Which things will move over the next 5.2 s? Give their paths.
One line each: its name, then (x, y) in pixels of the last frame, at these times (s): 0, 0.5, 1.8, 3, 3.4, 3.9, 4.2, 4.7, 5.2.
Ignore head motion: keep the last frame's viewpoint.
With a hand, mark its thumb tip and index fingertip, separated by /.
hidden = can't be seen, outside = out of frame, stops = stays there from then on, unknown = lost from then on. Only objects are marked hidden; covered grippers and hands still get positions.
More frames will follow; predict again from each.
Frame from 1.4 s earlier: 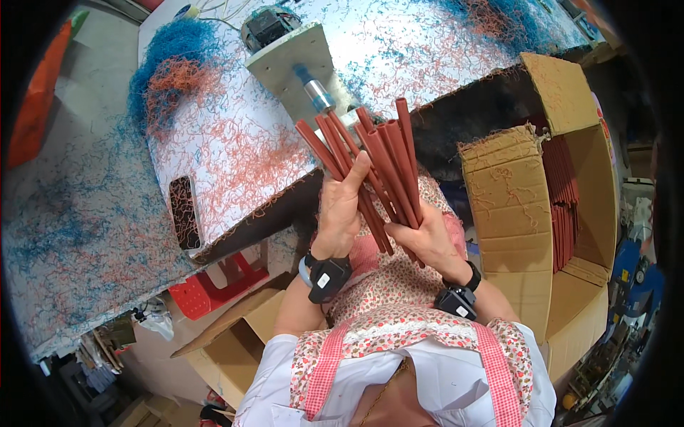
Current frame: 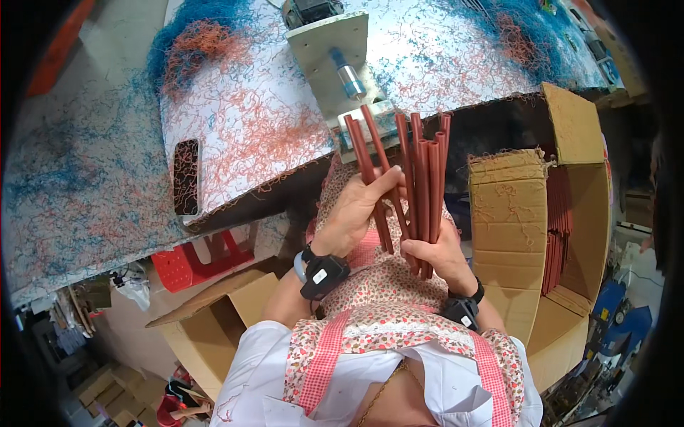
bundle of red tubes: (415, 190) (403, 190) (436, 195) (358, 219) (361, 222) (367, 218) (365, 221) (362, 219) (353, 224)
left hand: (393, 166)/(401, 176) (383, 156)/(399, 169) (389, 158)/(406, 172) (374, 236)/(367, 224) (375, 239)/(368, 225) (378, 240)/(372, 228) (377, 239)/(372, 226) (378, 238)/(371, 228) (368, 260)/(358, 235)
right hand: (400, 243)/(402, 215) (395, 249)/(394, 234) (411, 242)/(412, 229) (391, 209)/(362, 200) (384, 216)/(359, 207) (390, 184)/(375, 193) (382, 208)/(373, 208) (406, 176)/(392, 197) (415, 179)/(393, 159)

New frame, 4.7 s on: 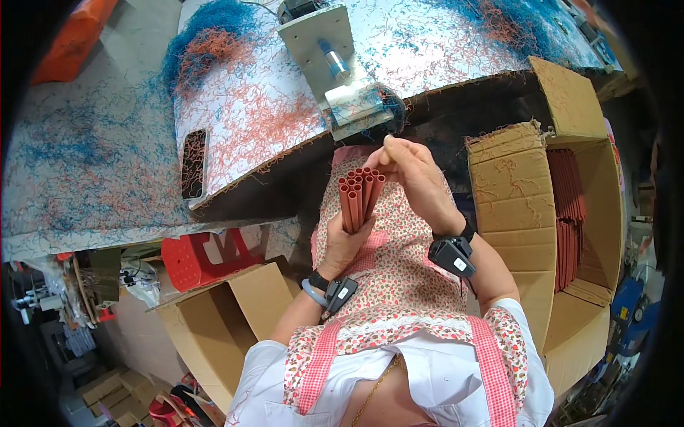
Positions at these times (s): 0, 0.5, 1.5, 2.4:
bundle of red tubes: (358, 201) (343, 198) (279, 266) (333, 199)
left hand: (374, 220)/(367, 209) (360, 234)/(351, 211) (310, 277)/(300, 262) (361, 215)/(360, 212)
right hand: (387, 140)/(376, 162) (397, 143)/(378, 133) (277, 275)/(279, 262) (366, 130)/(363, 145)

